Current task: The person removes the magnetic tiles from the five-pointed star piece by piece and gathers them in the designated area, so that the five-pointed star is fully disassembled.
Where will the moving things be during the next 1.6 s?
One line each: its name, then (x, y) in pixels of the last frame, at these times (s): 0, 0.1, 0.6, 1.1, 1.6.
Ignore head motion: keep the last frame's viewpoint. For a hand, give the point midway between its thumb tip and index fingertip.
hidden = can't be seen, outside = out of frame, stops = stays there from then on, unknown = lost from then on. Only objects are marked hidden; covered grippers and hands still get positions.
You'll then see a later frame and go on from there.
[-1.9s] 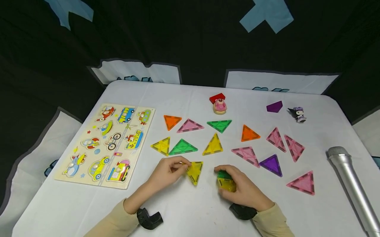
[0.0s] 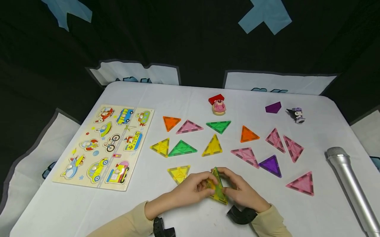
yellow right-triangle magnetic tile: (216, 189) (217, 189) (210, 185) (205, 182) (204, 182)
left hand: (212, 187) (212, 187) (205, 182) (201, 174) (199, 171)

